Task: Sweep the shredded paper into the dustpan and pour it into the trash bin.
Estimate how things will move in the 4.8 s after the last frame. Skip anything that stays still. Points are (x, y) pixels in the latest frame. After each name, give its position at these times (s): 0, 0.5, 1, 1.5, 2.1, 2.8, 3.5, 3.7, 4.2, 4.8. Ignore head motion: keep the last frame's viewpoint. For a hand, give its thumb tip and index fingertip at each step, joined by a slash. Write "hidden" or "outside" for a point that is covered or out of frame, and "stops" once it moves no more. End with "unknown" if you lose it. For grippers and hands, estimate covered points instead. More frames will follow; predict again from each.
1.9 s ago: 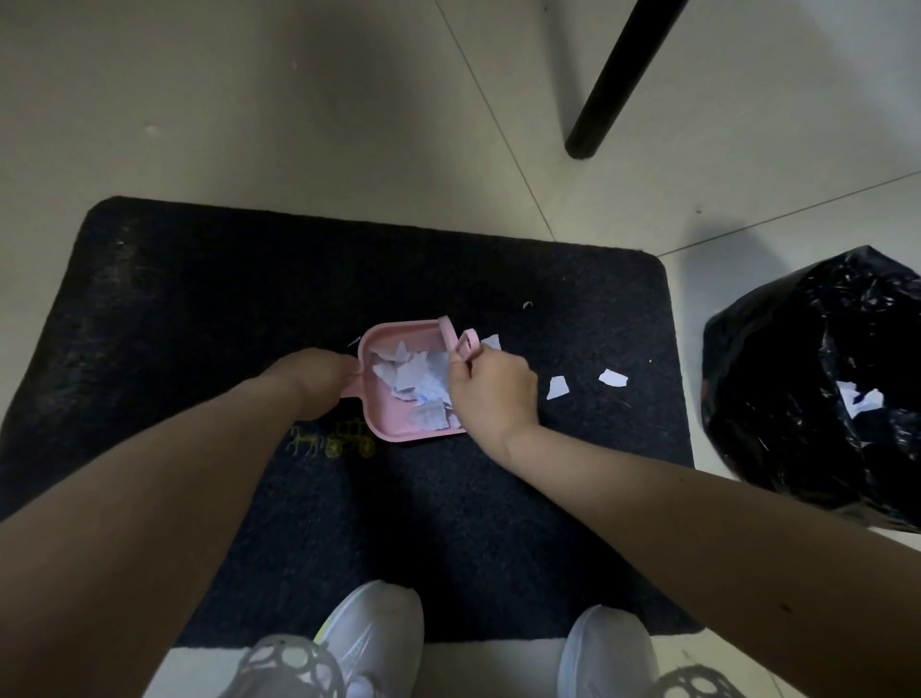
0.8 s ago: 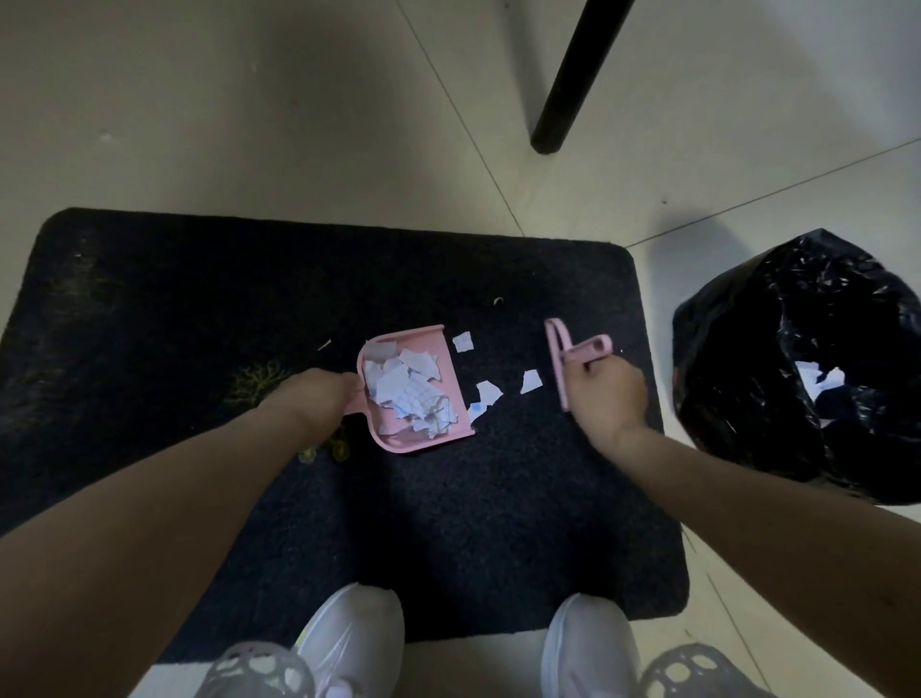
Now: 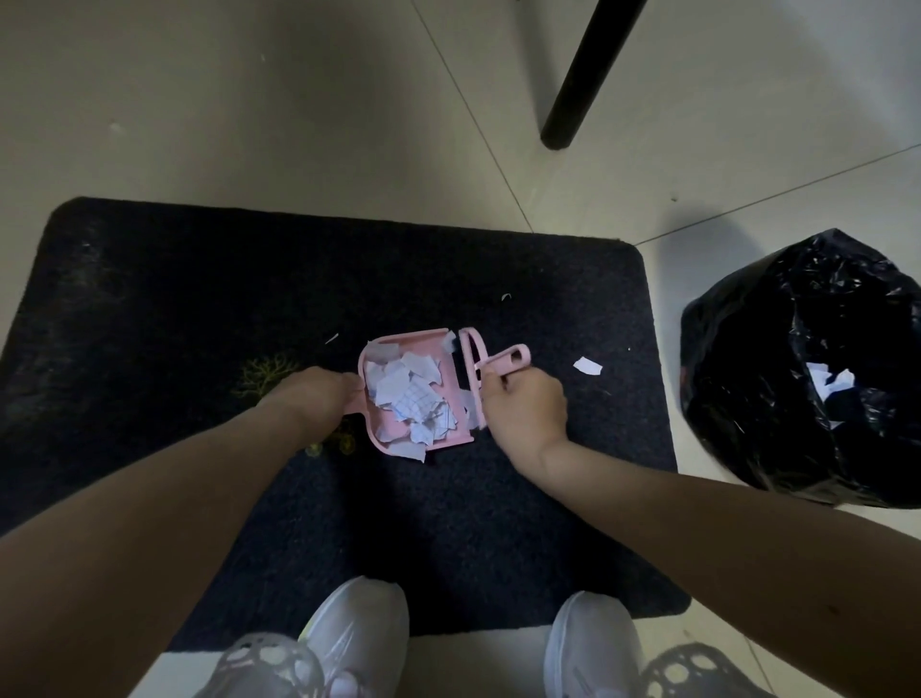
pink dustpan: (413, 391) (409, 387) (459, 391) (516, 383) (516, 383) (486, 360) (278, 397) stops
pink hand brush: (478, 374) (535, 315) (602, 294) (610, 341) (591, 346) (592, 312) (356, 285) (328, 281) (307, 289) (318, 281)
shredded white paper: (409, 393) (406, 386) (458, 393) (530, 386) (528, 384) (500, 363) (264, 401) stops
left hand: (343, 385)/(346, 388) (340, 384)/(344, 389) (400, 382)/(399, 410) (463, 385)/(461, 382) (469, 375)/(459, 391) (428, 379)/(417, 382) (228, 428)/(234, 442) (230, 421)/(231, 426) (222, 431)/(223, 425) (216, 433)/(224, 422)
right hand: (492, 364)/(498, 410) (552, 301)/(551, 345) (625, 277)/(616, 318) (626, 332)/(616, 363) (608, 336)/(606, 377) (616, 305)/(607, 345) (369, 272)/(386, 313) (343, 264)/(352, 309) (317, 274)/(327, 308) (334, 272)/(327, 298)

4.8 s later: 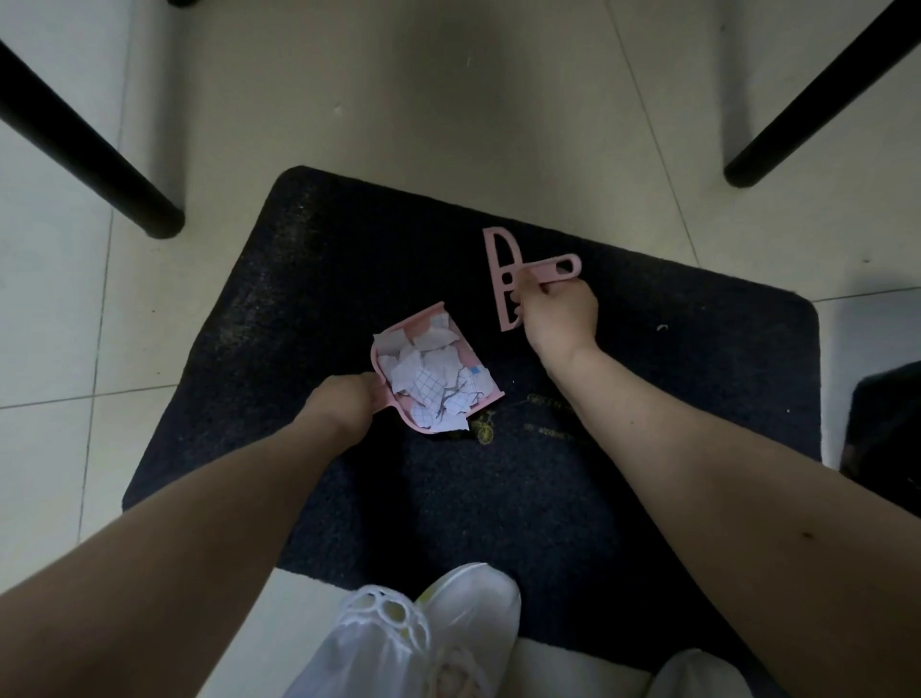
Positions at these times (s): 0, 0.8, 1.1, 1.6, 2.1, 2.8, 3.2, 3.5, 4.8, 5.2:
pink dustpan: (432, 370) (435, 370) (491, 350) (785, 311) outside outside outside outside outside outside
pink hand brush: (509, 278) (526, 282) (627, 251) outside outside outside outside outside outside outside
shredded white paper: (432, 374) (434, 374) (485, 354) (750, 314) outside outside stops
left hand: (374, 394)/(376, 386) (381, 393)/(380, 388) (424, 371)/(423, 371) (673, 297)/(636, 304) outside outside outside outside outside outside
right hand: (527, 273)/(512, 296) (544, 274)/(529, 292) (648, 250)/(627, 266) outside outside outside outside outside outside outside

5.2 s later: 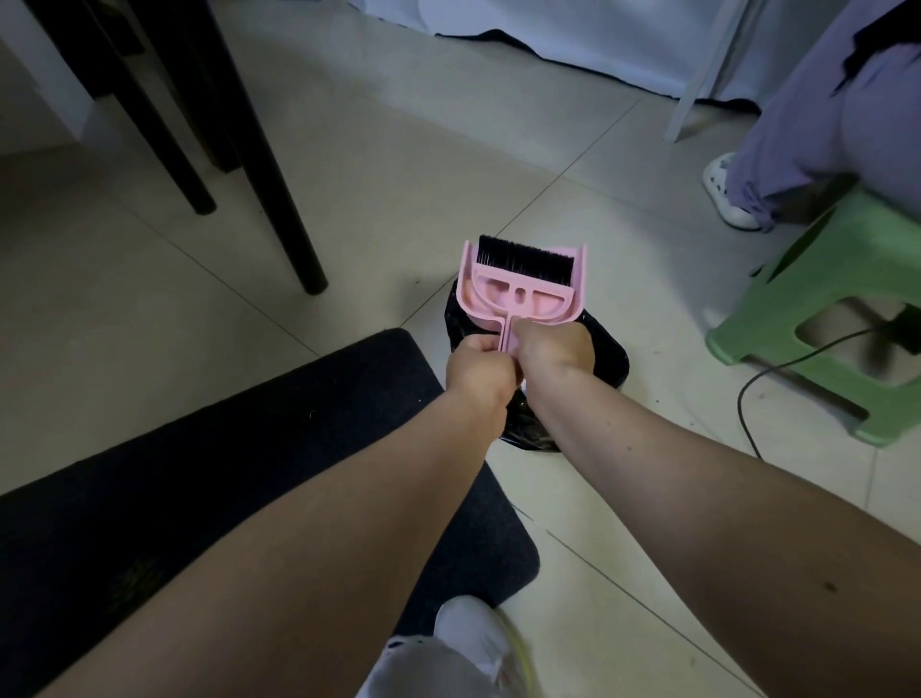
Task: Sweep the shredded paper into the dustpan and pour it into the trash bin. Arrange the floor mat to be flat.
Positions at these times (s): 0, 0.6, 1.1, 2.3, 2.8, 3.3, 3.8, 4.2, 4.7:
pink dustpan: (521, 288) (549, 272) (553, 292) (579, 459) (557, 437) (565, 436) (565, 436) (565, 436) hidden
pink hand brush: (521, 289) (550, 272) (553, 297) (582, 456) (561, 439) (562, 438) (562, 438) (562, 438) hidden
left hand: (517, 363)/(514, 344) (542, 367)/(543, 350) (549, 381)/(564, 365) (524, 409)/(520, 387) (464, 397)/(469, 365) (246, 545)/(254, 513) (110, 566)/(121, 518) (88, 685)/(92, 647) outside
right hand: (515, 322)/(519, 333) (544, 300)/(531, 324) (552, 327)/(537, 341) (616, 486)/(615, 493) (598, 456)/(616, 449) (375, 518)/(375, 498) (235, 513)/(244, 463) (202, 649)/(255, 561) (165, 632)/(183, 555)

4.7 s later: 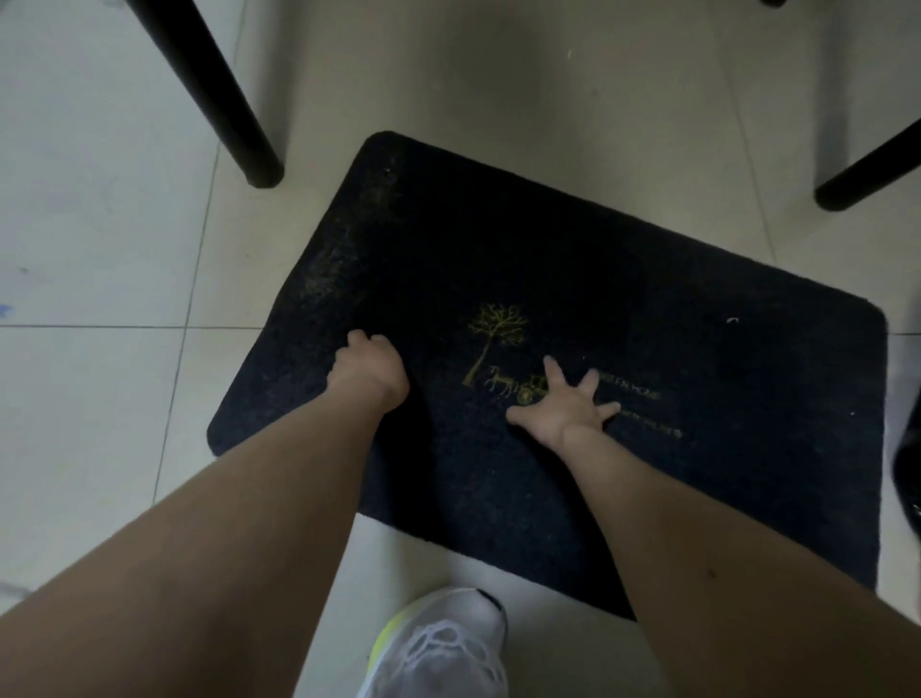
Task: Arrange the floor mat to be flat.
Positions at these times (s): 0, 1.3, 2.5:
black floor mat: (568, 367) (581, 344) (554, 300)
left hand: (395, 369)/(371, 348) (332, 354)/(335, 345) (367, 351)/(370, 298)
right hand: (509, 406)/(548, 353) (505, 365)/(522, 317) (528, 333)/(537, 285)

